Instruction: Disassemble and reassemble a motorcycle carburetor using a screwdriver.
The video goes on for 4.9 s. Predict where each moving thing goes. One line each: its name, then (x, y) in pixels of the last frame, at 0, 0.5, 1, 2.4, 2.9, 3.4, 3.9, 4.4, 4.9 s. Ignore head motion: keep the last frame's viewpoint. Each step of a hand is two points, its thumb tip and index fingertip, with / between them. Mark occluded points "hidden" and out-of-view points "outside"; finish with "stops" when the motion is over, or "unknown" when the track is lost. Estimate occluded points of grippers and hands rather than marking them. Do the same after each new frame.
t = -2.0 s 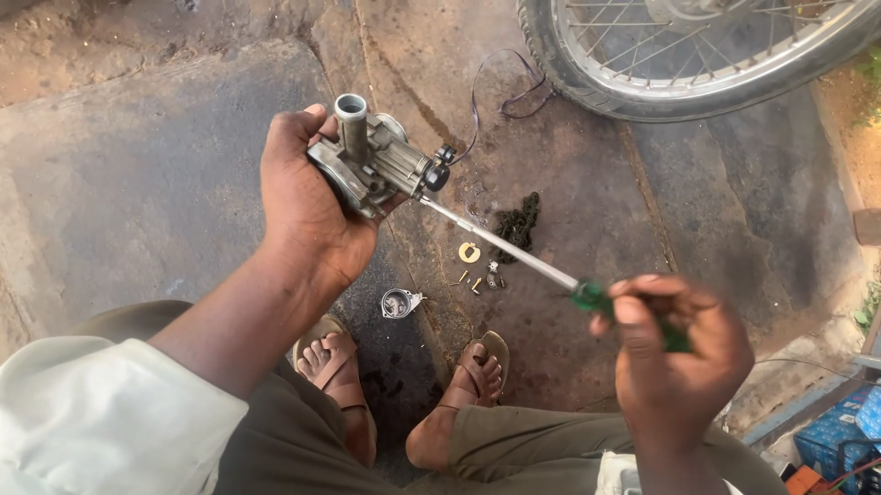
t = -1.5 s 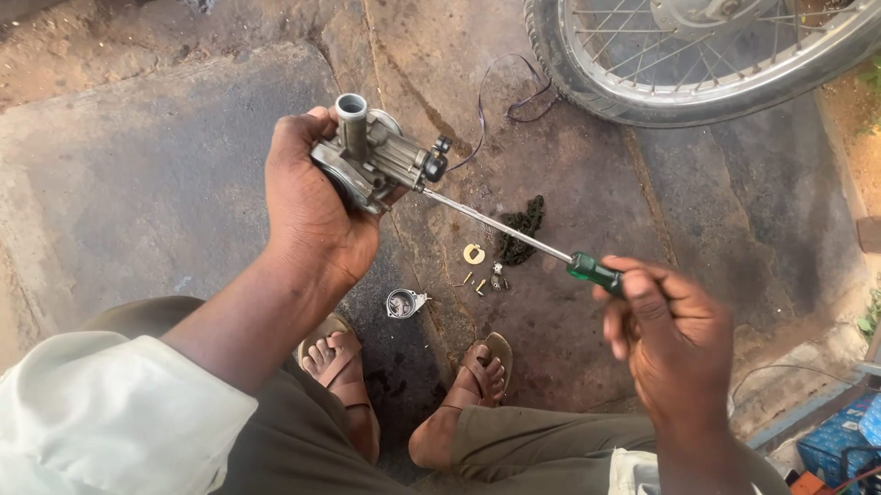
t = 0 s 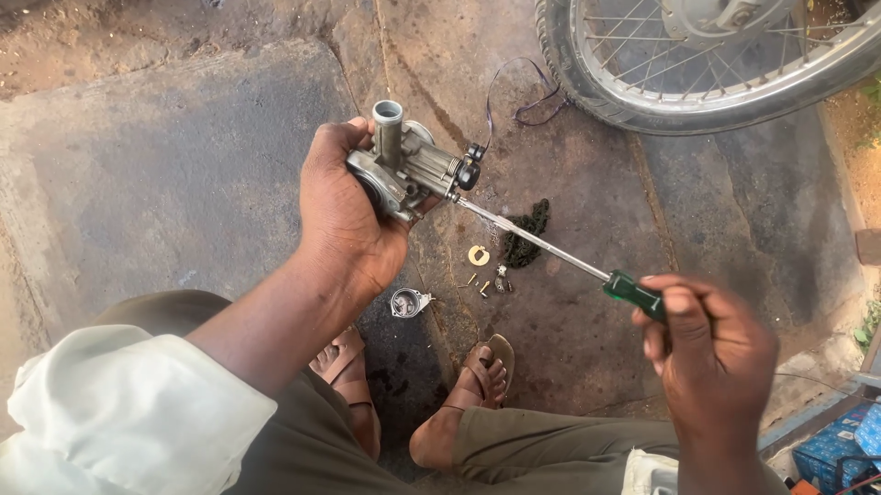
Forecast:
metal carburetor body: (405, 168) (407, 167) (446, 203) (484, 263) (518, 279) (508, 272) (522, 259) (526, 266) (526, 268)
green-handled screwdriver: (606, 279) (606, 289) (680, 308) (585, 340) (617, 365) (595, 334) (597, 330) (603, 330) (605, 326)
tiny silver screw: (453, 198) (454, 195) (484, 233) hidden hidden hidden hidden hidden hidden
left hand: (356, 128)/(380, 124) (358, 128)/(392, 131) (407, 150)/(432, 166) (448, 211)/(477, 224) (499, 223)/(523, 252) (517, 239)/(517, 234) (538, 289)/(515, 207) (544, 297)/(524, 197) (550, 300)/(536, 202)
right hand: (674, 296)/(653, 289) (665, 308)/(677, 278) (738, 334)/(768, 339) (521, 309)/(533, 282) (559, 335)/(559, 311) (578, 334)/(579, 311) (565, 313)/(565, 299) stops

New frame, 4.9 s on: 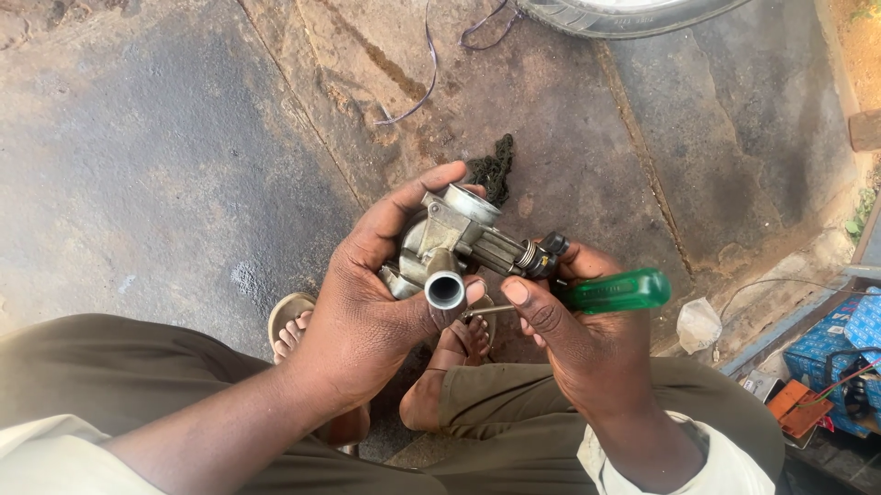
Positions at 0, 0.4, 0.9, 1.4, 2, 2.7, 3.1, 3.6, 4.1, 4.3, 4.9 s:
metal carburetor body: (460, 247) (466, 243) (454, 252) (452, 258) (449, 289) (454, 302) (453, 301) (452, 297) (453, 323) (456, 328) (453, 343)
green-handled screwdriver: (559, 298) (569, 290) (578, 297) (563, 317) (572, 322) (567, 317) (574, 312) (561, 327) (571, 354) (576, 357) (566, 346)
left hand: (482, 289)/(458, 168) (486, 306)/(465, 164) (469, 313)/(472, 207) (455, 303)/(455, 235) (426, 253)/(459, 255) (440, 235)/(457, 272) (437, 232)/(459, 270) (438, 228)/(463, 273) (461, 253)/(476, 303) (475, 263)/(478, 322) (484, 260)/(491, 336)
right hand: (517, 286)/(519, 267) (525, 281)/(532, 253) (515, 285)/(524, 251) (508, 290)/(524, 279) (504, 306)/(529, 227) (501, 324)/(511, 253) (500, 324)/(514, 248) (505, 309)/(499, 254) (505, 354)/(490, 281) (507, 363)/(491, 282) (502, 393)/(485, 294)

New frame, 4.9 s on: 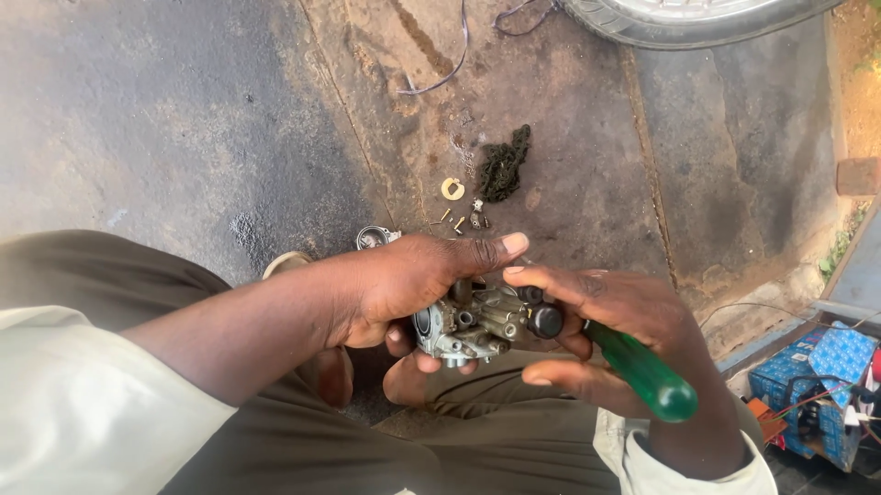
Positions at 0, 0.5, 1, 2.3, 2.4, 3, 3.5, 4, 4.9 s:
metal carburetor body: (476, 319) (477, 321) (485, 283) (476, 286) (475, 295) (453, 212) (475, 197) (482, 208) (504, 257)
green-handled screwdriver: (597, 333) (596, 341) (618, 296) (635, 306) (637, 301) (624, 305) (590, 281) (590, 283) (609, 308)
left hand: (519, 240)/(507, 319) (519, 248)/(511, 319) (513, 204)/(510, 279) (495, 199)/(484, 282) (502, 216)/(490, 294) (459, 190)/(455, 181) (478, 235)/(470, 142) (488, 243)/(475, 148) (499, 286)/(527, 198)
right hand: (525, 373)/(519, 273) (528, 339)/(520, 265) (543, 297)/(579, 242) (565, 278)/(570, 237) (569, 280)/(569, 255) (565, 256)/(572, 224) (522, 257)/(543, 200) (532, 258)/(541, 230) (537, 295)/(574, 250)

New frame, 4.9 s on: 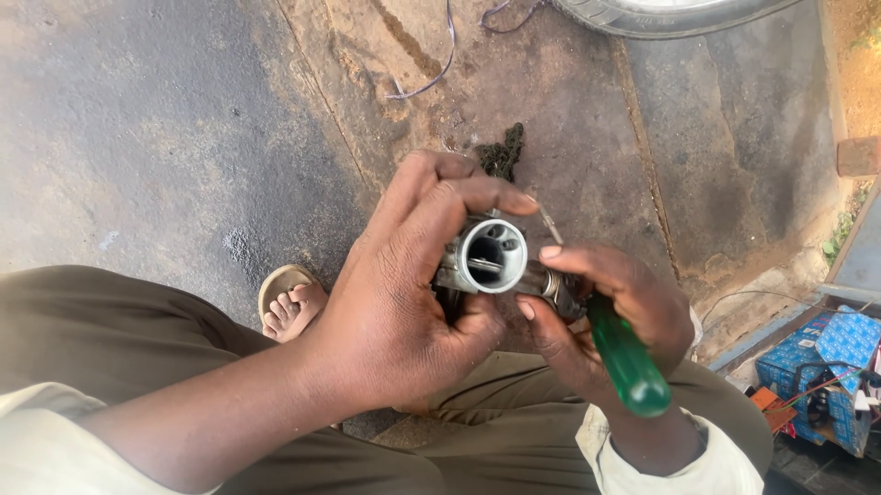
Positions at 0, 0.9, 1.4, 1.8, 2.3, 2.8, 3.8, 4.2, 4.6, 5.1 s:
metal carburetor body: (490, 264) (482, 283) (472, 275) (464, 253) (464, 234) (465, 259) (455, 250) (465, 264) (471, 263) (438, 210)
green-handled screwdriver: (600, 311) (605, 296) (598, 313) (586, 310) (577, 282) (579, 319) (580, 281) (597, 272) (524, 217) (519, 241)
left hand: (486, 294)/(508, 205) (468, 310)/(507, 252) (470, 302)/(502, 242) (456, 285)/(496, 236) (473, 266)/(477, 206) (460, 231)/(479, 216) (450, 208)/(467, 237) (468, 227)/(472, 228) (477, 256)/(428, 199) (428, 175)/(438, 187)
right hand: (527, 299)/(562, 253) (588, 307)/(552, 266) (531, 341)/(548, 299) (524, 317)/(537, 289) (544, 276)/(533, 299) (507, 322)/(517, 299) (518, 274)/(512, 270) (537, 254)/(524, 241) (496, 200)/(480, 205) (505, 234)/(506, 238)

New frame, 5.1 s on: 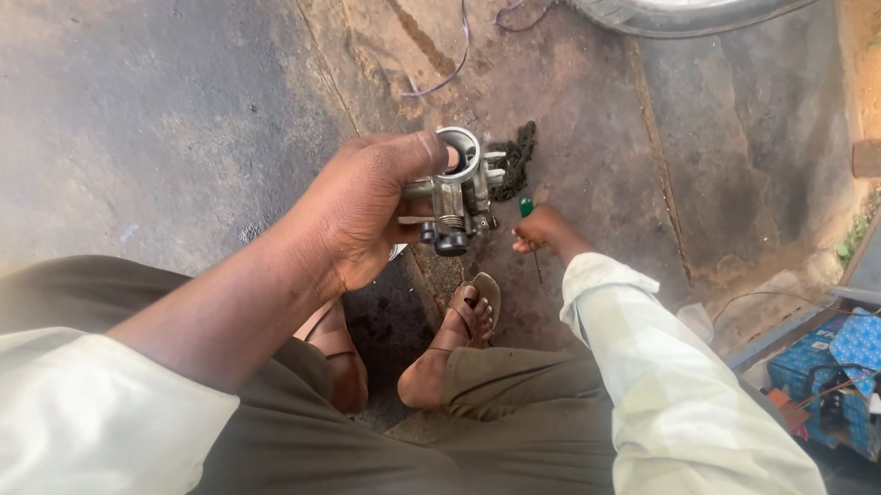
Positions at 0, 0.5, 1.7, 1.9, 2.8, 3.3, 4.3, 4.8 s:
metal carburetor body: (457, 190) (471, 215) (475, 258) (472, 254) (426, 199) (471, 296) (525, 248) (527, 252)
green-handled screwdriver: (531, 237) (528, 214) (718, 296) (709, 281) (672, 257) (554, 309) (603, 269) (608, 273)
left hand: (447, 154)/(457, 168) (482, 187)/(481, 167) (475, 236)/(499, 212) (471, 234)/(500, 207) (444, 129)/(435, 155) (499, 240)/(487, 251) (483, 217)/(494, 211) (490, 233)/(499, 178)
right hand: (517, 230)/(518, 233) (516, 209)/(512, 215) (765, 312)/(769, 302) (759, 310)/(805, 294) (732, 267)/(784, 259) (490, 308)/(481, 259) (554, 248)/(552, 240) (557, 251)/(554, 244)

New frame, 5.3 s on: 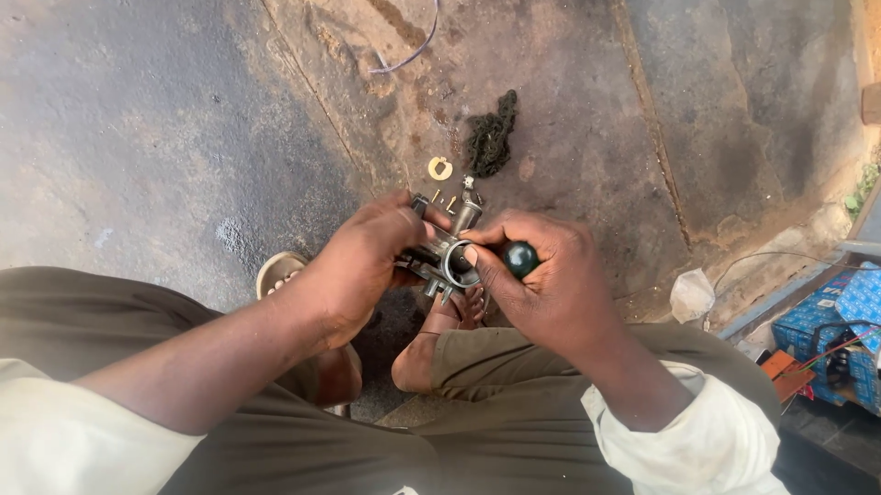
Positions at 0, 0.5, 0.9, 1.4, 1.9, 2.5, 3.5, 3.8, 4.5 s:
metal carburetor body: (449, 256) (441, 264) (421, 247) (252, 73) (264, 77) (256, 77) (272, 79) (272, 85) (276, 90)
green-handled screwdriver: (518, 261) (503, 270) (591, 232) (553, 221) (449, 248) (440, 243) (437, 257) stops
left hand: (427, 226)/(442, 228) (398, 216)/(442, 230) (375, 189)/(429, 194) outside outside outside (192, 14)/outside (196, 21)/outside (200, 34)/outside
right hand: (470, 253)/(469, 242) (463, 262)/(459, 246) (541, 227)/(545, 191) (595, 311)/(585, 269) (482, 327)/(486, 262) (474, 308)/(480, 250) (462, 291)/(439, 247) (453, 297)/(436, 243) (451, 297)/(438, 251)

